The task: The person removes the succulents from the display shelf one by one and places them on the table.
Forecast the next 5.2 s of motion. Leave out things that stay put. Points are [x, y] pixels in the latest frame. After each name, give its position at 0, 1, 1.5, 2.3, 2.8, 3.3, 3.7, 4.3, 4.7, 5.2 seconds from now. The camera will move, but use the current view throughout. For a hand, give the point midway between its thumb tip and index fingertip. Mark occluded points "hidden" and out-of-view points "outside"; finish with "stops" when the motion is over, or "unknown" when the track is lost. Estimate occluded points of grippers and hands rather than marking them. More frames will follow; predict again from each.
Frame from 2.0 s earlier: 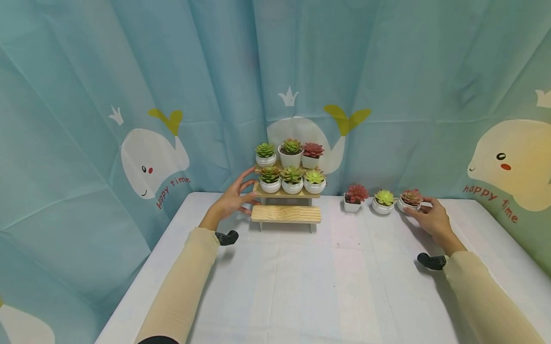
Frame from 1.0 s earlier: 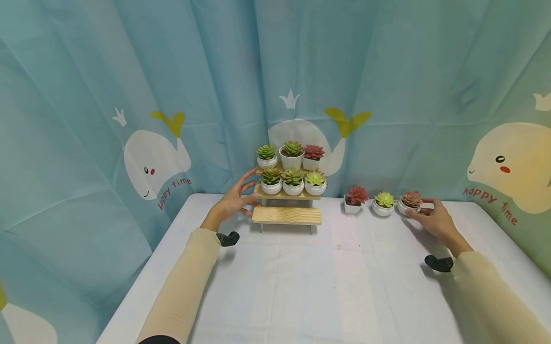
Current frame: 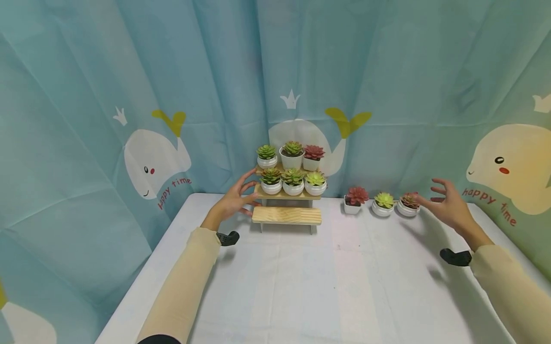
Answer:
right hand: [425, 187] [384, 170] [363, 171] [334, 173] [321, 179] [316, 181] [317, 183] [317, 183] [317, 183] [322, 184]

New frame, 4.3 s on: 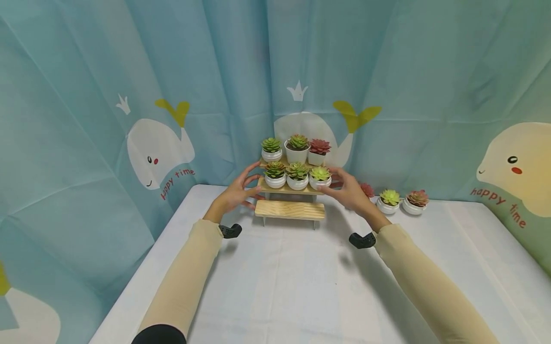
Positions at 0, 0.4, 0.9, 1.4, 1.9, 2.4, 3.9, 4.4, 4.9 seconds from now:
light green succulent in white pot: [320, 178] [321, 179] [325, 179] [335, 183] [345, 190] [354, 205] [359, 221] stops
right hand: [322, 178] [322, 179] [327, 180] [337, 183] [347, 191] [357, 206] [362, 222] stops

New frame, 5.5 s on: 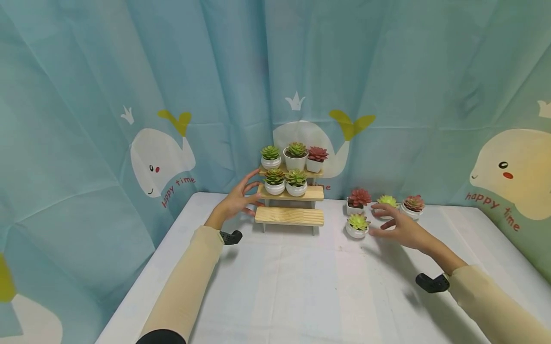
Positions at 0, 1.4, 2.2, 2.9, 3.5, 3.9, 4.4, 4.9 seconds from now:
right hand: [371, 219] [363, 184] [335, 178] [310, 180] [301, 183] stops

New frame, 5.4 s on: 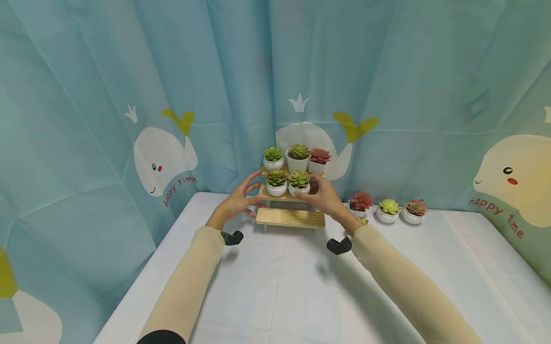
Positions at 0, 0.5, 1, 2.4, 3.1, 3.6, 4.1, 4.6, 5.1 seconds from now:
olive green succulent in white pot: [299, 183] [302, 180] [304, 175] [326, 184] [360, 198] [386, 207] [394, 213] [399, 220] [394, 228]
right hand: [300, 186] [303, 182] [306, 177] [329, 185] [363, 198] [389, 209] [400, 214] [402, 221] [396, 228]

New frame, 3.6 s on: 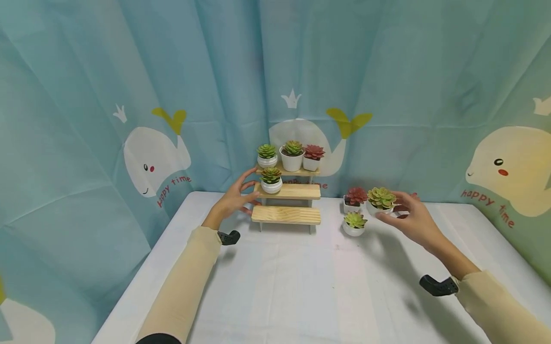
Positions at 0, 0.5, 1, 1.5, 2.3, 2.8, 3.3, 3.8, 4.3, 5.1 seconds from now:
olive green succulent in white pot: [381, 202] [389, 207] [393, 214] [388, 223] stops
right hand: [383, 204] [394, 209] [396, 216] [390, 223] [390, 225] [390, 226] [391, 226] [392, 225] [401, 213] [380, 193]

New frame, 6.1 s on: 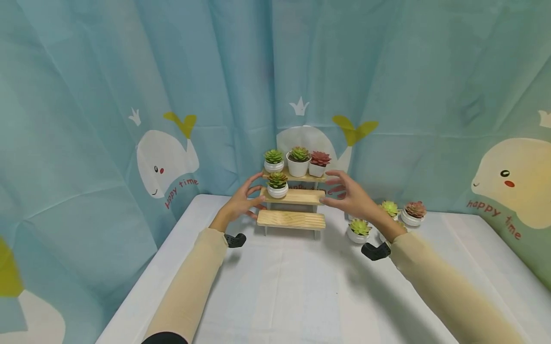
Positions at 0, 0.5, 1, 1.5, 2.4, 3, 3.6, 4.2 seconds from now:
right hand: [323, 186] [295, 186] [284, 186] [280, 187] [279, 186] [279, 186] [281, 185] [285, 181]

